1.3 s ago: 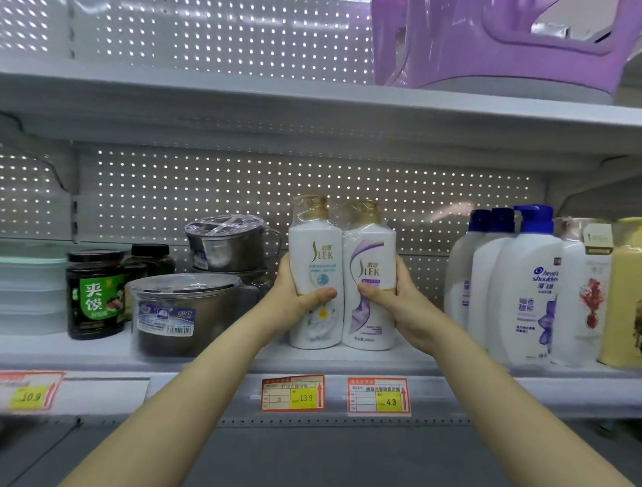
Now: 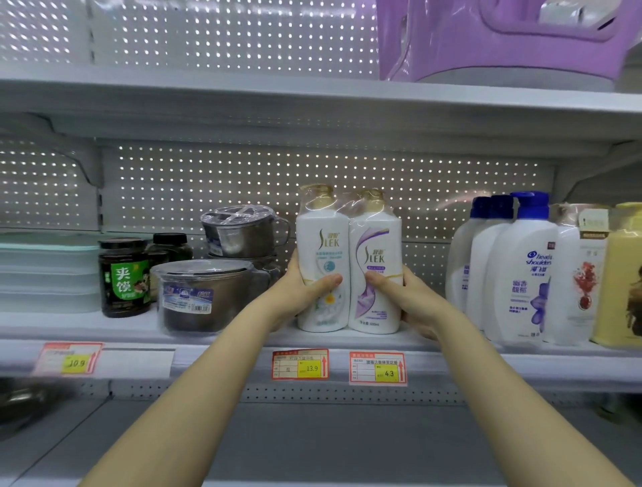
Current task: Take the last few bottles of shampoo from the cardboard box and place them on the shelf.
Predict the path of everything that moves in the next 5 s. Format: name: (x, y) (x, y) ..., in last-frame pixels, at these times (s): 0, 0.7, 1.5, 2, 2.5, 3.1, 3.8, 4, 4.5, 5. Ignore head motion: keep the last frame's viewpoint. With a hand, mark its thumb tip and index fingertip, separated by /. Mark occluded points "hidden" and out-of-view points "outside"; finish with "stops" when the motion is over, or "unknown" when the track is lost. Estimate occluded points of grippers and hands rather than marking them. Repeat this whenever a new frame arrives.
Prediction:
white pump bottle with red design: (579, 278) (579, 278) (579, 278) (579, 278) (579, 278) (579, 278) (579, 278) (579, 278) (595, 281) (578, 279)
left hand: (338, 282)/(321, 252) (341, 285)/(319, 253) (345, 293)/(317, 261) (394, 318)/(387, 289) (532, 294)/(496, 269) (521, 294)/(490, 281) (608, 230)/(588, 191) (614, 227)/(587, 177) (636, 228)/(610, 208) (625, 212)/(601, 208)
right hand: (365, 273)/(366, 264) (370, 278)/(372, 264) (368, 288)/(377, 269) (471, 299)/(485, 269) (599, 304)/(611, 278) (629, 307)/outside (604, 319)/outside (606, 319)/outside (615, 320)/outside (637, 323)/outside

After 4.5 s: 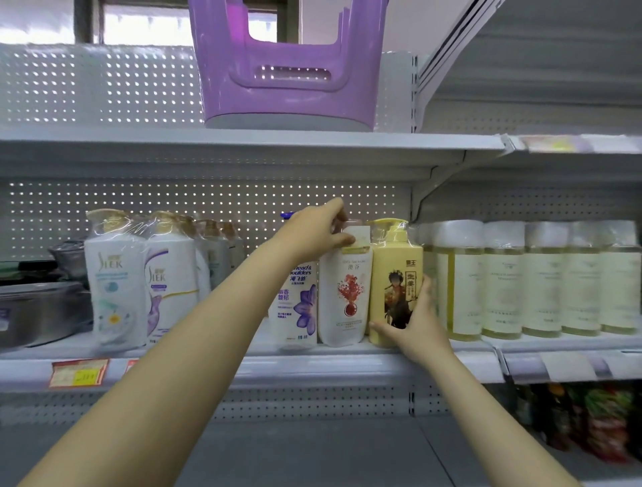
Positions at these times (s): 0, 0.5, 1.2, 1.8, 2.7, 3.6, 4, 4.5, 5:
left hand: (357, 239)/(344, 224) (356, 227)/(354, 224) (354, 223)/(349, 221) (352, 217)/(341, 220) (353, 344)/(363, 311) (491, 309)/(433, 280) (476, 311)/(436, 284) (485, 317)/(440, 286) (478, 318)/(438, 288)
right hand: (369, 321)/(422, 268) (381, 322)/(424, 272) (379, 320)/(422, 271) (379, 321)/(423, 272) (435, 321)/(459, 301) (501, 307)/(526, 276) (502, 307)/(527, 278) (498, 316)/(528, 281) (502, 316)/(530, 279)

